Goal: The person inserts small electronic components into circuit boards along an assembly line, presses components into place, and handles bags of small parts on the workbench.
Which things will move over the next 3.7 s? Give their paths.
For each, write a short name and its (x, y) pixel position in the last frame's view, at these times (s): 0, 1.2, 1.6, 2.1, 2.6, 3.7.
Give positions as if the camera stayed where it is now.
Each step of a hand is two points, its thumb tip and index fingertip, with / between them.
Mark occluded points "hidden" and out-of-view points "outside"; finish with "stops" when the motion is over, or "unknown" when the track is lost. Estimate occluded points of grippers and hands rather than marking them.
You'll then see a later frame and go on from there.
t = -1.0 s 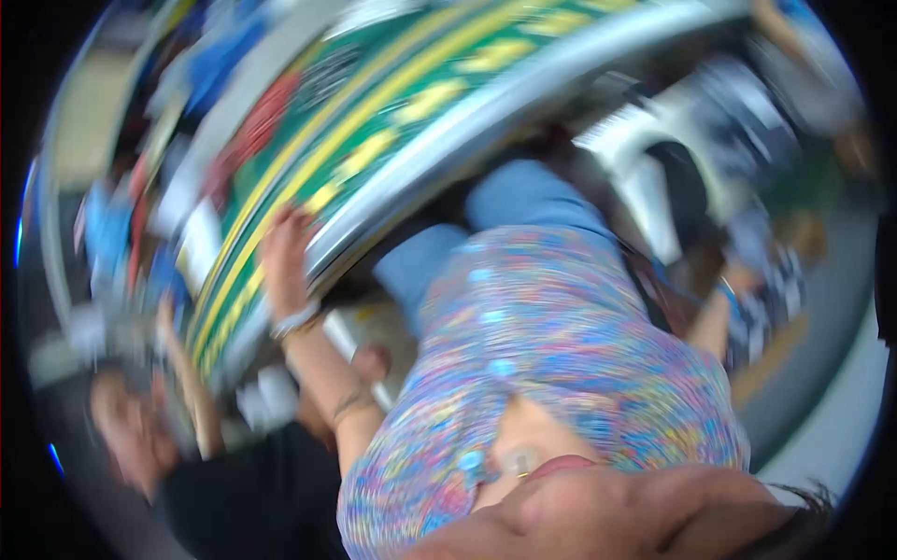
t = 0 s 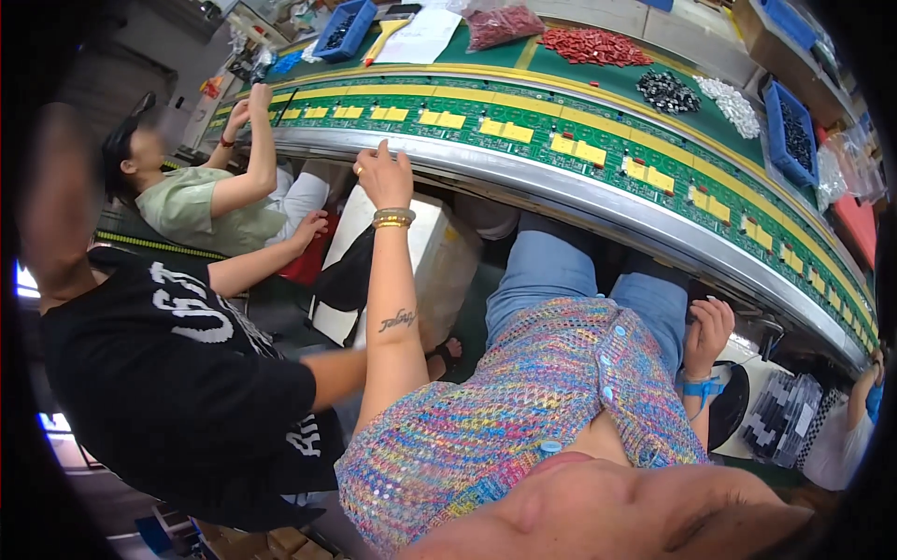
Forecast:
left hand: (401, 155)/(387, 144) (413, 125)/(396, 112) (421, 120)/(409, 114) (478, 132)/(478, 125) (481, 120)/(489, 113) (455, 113)/(464, 97)
right hand: (700, 316)/(697, 311) (689, 302)/(684, 297) (685, 311)/(679, 306) (671, 311)/(665, 304) (663, 312)/(657, 305) (663, 313)/(657, 305)

